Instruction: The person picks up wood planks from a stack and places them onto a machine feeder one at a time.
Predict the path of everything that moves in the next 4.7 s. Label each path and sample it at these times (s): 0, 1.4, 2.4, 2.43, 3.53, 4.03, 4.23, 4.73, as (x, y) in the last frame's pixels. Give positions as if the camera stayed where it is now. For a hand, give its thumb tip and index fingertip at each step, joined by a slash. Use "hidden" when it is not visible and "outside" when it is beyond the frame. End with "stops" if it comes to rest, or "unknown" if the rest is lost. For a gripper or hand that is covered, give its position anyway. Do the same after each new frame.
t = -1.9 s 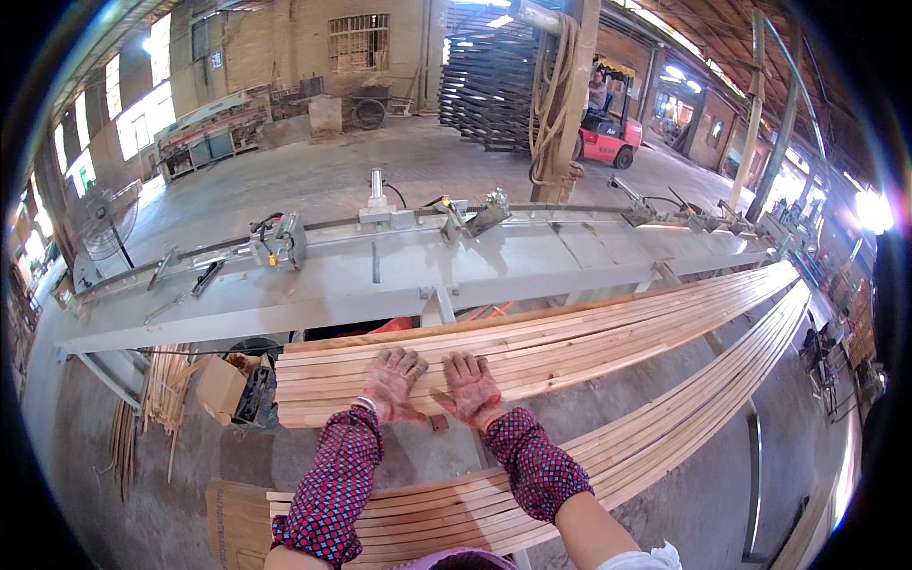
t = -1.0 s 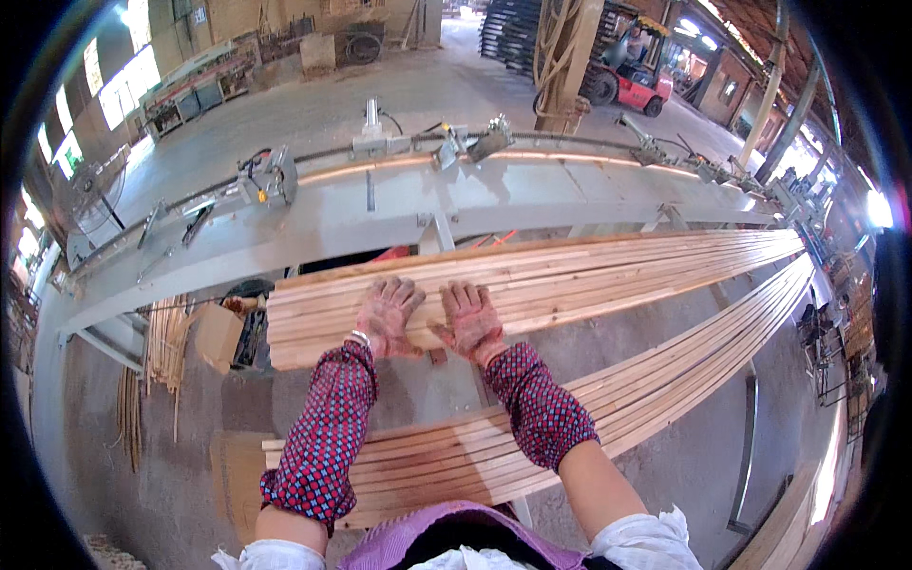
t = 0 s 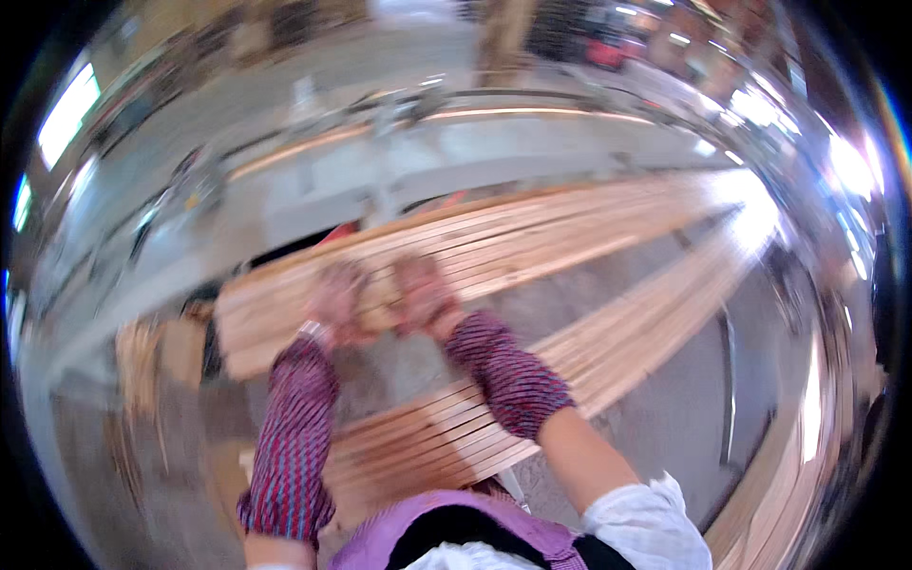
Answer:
left hand: (378, 335)/(374, 269) (392, 335)/(377, 271) (300, 385)/(265, 353) (299, 385)/(264, 352) (306, 370)/(277, 346) (308, 366)/(279, 343) (311, 361)/(268, 332) (299, 332)/(268, 323)
right hand: (397, 301)/(405, 259) (397, 305)/(404, 262) (399, 264)/(411, 228) stops

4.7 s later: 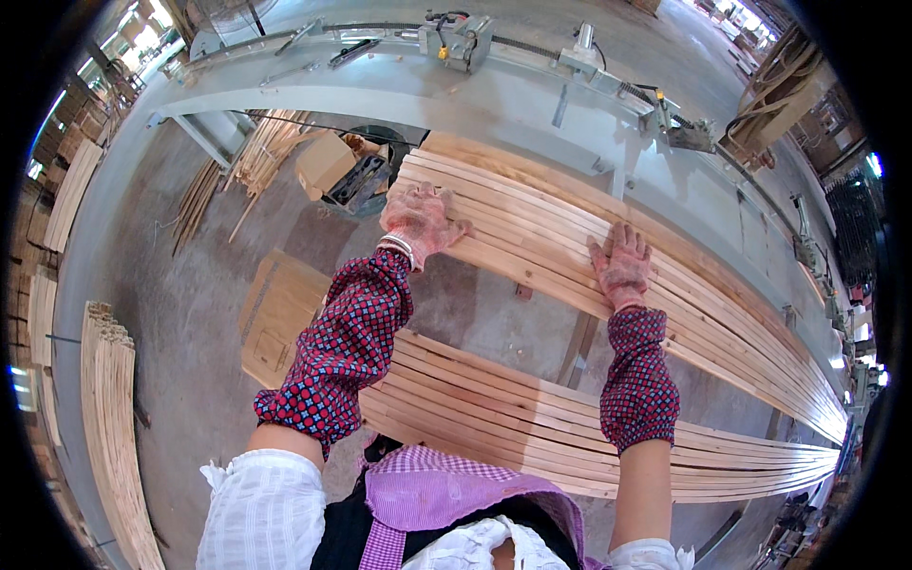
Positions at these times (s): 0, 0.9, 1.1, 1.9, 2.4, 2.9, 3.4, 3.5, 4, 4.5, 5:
narrow bunch of long wood planks: (663, 242) (663, 242) (663, 242) (682, 237) (680, 237) (732, 269) (738, 282) (735, 283) (728, 280) (726, 280) (728, 291)
left hand: (467, 227)/(441, 198) (474, 178)/(455, 160) (476, 177)/(454, 165) (535, 192)/(539, 176) (529, 183)/(536, 174) (525, 179)/(526, 156) (531, 198)/(538, 179) (532, 199)/(539, 181) (533, 194)/(541, 178) (534, 190)/(551, 157) (526, 192)/(544, 173)
right hand: (589, 244)/(619, 224) (588, 245)/(618, 225) (586, 242)/(614, 225) (583, 248)/(614, 232) (578, 252)/(608, 233) (567, 246)/(603, 222) (575, 250)/(608, 229) (576, 253)/(609, 232) (575, 249)/(609, 231) (570, 253)/(607, 232) (567, 252)/(604, 231)

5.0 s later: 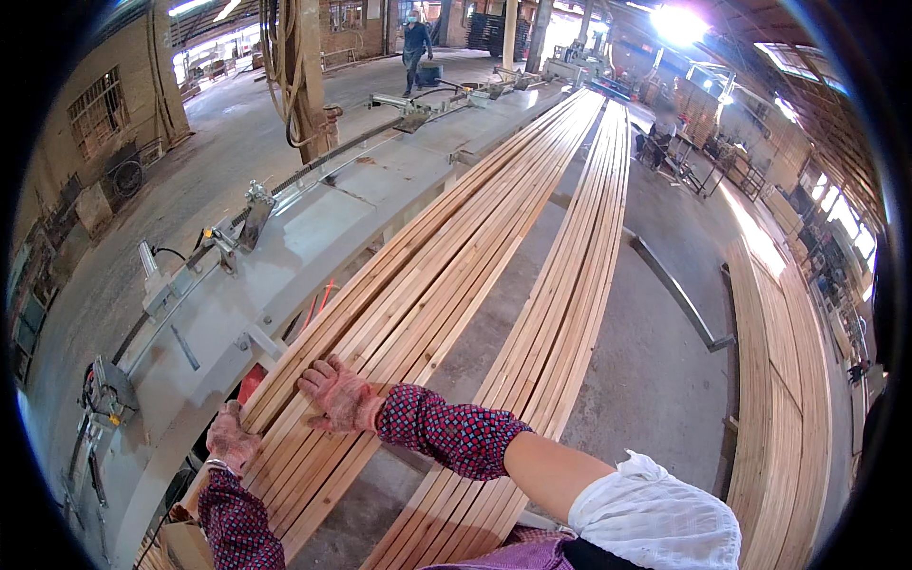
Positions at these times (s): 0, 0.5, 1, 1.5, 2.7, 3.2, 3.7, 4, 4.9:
wide bundle of long wood planks: (435, 292) (435, 292) (435, 292) (435, 292) (371, 436) (378, 440) (378, 426) (380, 433) (415, 334)
narrow bunch of long wood planks: (406, 249) (403, 255) (422, 248) (344, 319) (360, 262) stops
left hand: (253, 437)/(240, 411) (277, 403)/(267, 377) (278, 412)/(251, 401) (267, 417)/(230, 416) (256, 561)/(237, 555) (272, 566)/(250, 563) (266, 564)/(258, 554) (264, 565)/(262, 555) (284, 458)/(277, 469)
right hand: (315, 428)/(304, 382) (313, 423)/(306, 384) (315, 426)/(306, 381) (314, 409)/(305, 373) (343, 405)/(339, 387) (356, 397)/(356, 390) (361, 381)/(361, 374) (363, 390)/(361, 382) (354, 427)/(347, 394)

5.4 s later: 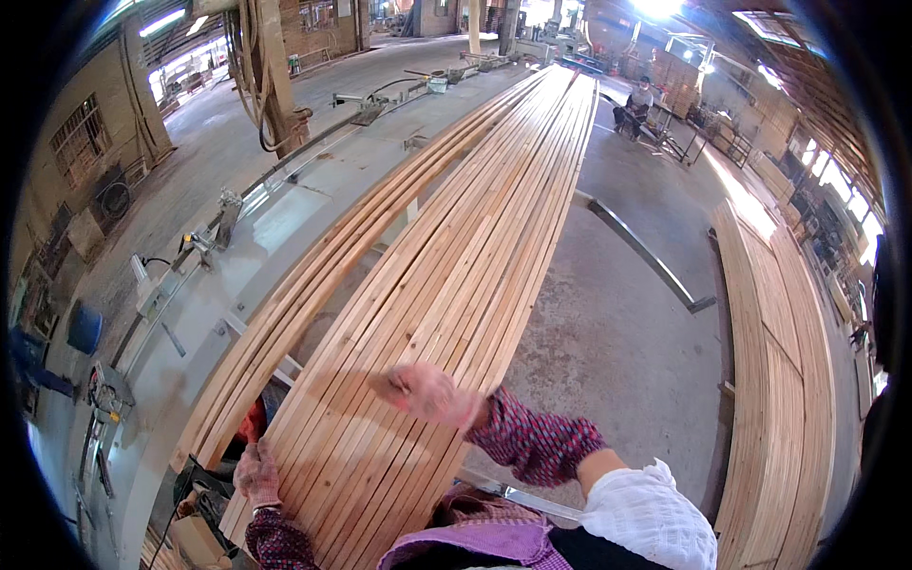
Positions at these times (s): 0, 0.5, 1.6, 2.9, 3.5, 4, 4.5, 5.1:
wide bundle of long wood planks: (420, 285) (415, 289) (410, 302) (534, 217) stops
metal support arm with upturned end: (542, 504) (542, 504) (542, 504) (603, 521) (529, 524) (501, 540) (531, 541) (531, 541)
left hand: (262, 439)/(260, 451) (259, 434)/(258, 448) (265, 430)/(263, 440) (596, 503)/(583, 507) (540, 530)/(531, 531) (578, 549)/(564, 555) (608, 462)/(590, 473) (562, 206)/(535, 194)
right hand: (375, 395)/(380, 390) (400, 464)/(399, 426) (409, 448)/(405, 420) (692, 556)/(689, 550) (747, 485)/(742, 481) (730, 449)/(724, 445) (697, 366)/(689, 363) (653, 243)/(645, 244)

